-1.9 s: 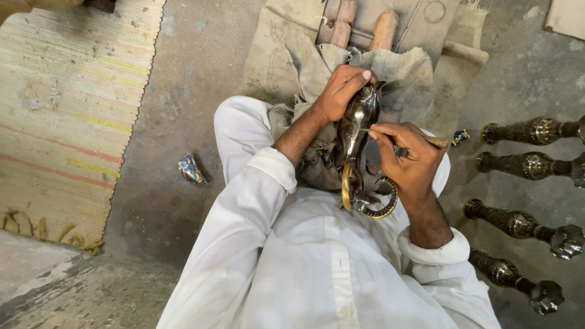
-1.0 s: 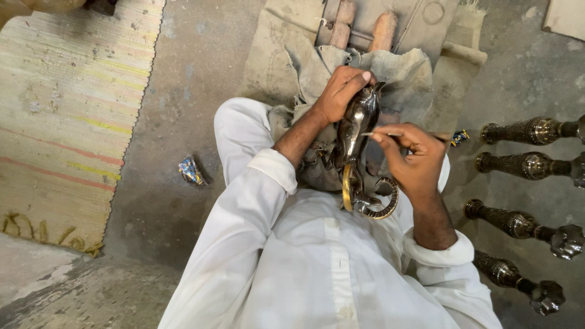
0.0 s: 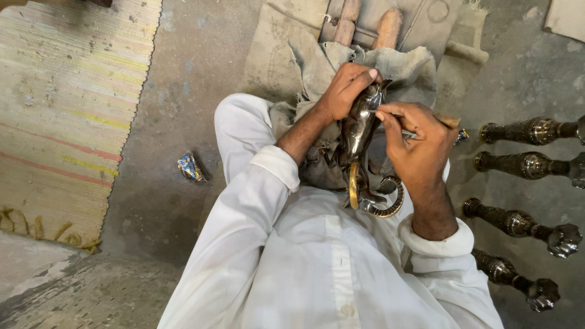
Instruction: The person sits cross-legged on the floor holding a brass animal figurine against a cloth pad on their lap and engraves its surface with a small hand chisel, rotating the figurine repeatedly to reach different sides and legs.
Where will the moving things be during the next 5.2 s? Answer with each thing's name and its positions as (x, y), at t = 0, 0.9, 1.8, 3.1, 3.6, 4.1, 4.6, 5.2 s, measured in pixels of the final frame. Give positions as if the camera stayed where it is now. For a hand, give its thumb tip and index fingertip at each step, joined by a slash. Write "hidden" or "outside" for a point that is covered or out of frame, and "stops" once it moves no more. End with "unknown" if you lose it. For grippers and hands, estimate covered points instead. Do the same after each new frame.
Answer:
dark brass horned animal figurine: (357, 137) (357, 137) (357, 136) (345, 140) stops
small hand chisel: (416, 117) (409, 130) (403, 134) (410, 111) (409, 117) (407, 123) (407, 129) (404, 133)
left hand: (373, 71)/(378, 85) (374, 70)/(378, 84) (374, 71)/(379, 86) (356, 79)/(367, 94) stops
right hand: (383, 114)/(385, 106) (375, 127)/(376, 120) (369, 137)/(369, 128) (383, 107)/(384, 104) (380, 115)/(382, 111) (377, 122)/(381, 115) (373, 126)/(379, 122) (373, 131)/(377, 125)

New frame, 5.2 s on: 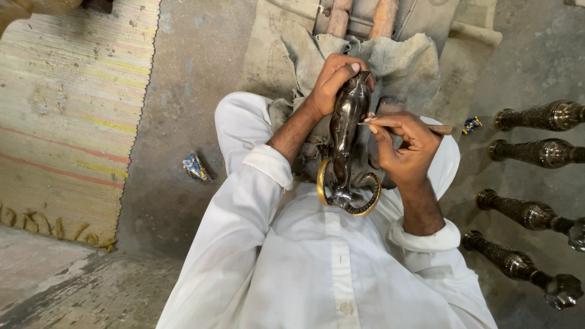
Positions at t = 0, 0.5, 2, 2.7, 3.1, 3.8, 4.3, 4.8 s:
small hand chisel: (406, 126) (403, 130) (410, 99) (408, 111) (404, 122) (398, 127) (398, 129) (399, 133)
right hand: (373, 125)/(377, 119) (372, 126)/(375, 123) (383, 94)/(384, 93) (376, 111)/(380, 107) (371, 120)/(375, 115) (370, 123)/(374, 121) (370, 128)/(375, 125) (369, 131)/(372, 129)

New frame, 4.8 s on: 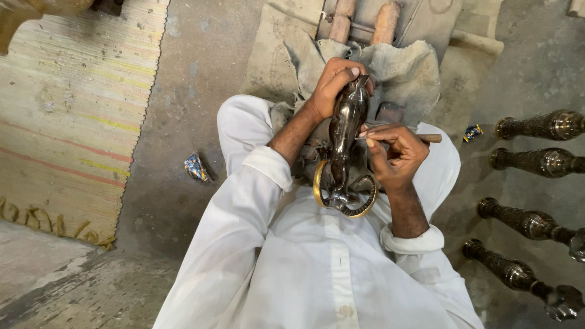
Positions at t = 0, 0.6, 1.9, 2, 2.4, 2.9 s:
dark brass horned animal figurine: (344, 135) (347, 135) (352, 116) stops
small hand chisel: (399, 138) (393, 162) (435, 139) (445, 126) (424, 78) (423, 72)
left hand: (354, 73)/(368, 90) (358, 68)/(371, 88) (390, 55)/(393, 44) (392, 54)/(395, 41) stops
right hand: (369, 136)/(372, 134) (391, 183)/(364, 186) (404, 136)/(407, 127) (410, 122)/(414, 113) (387, 89)/(390, 82) (388, 88)/(390, 81)

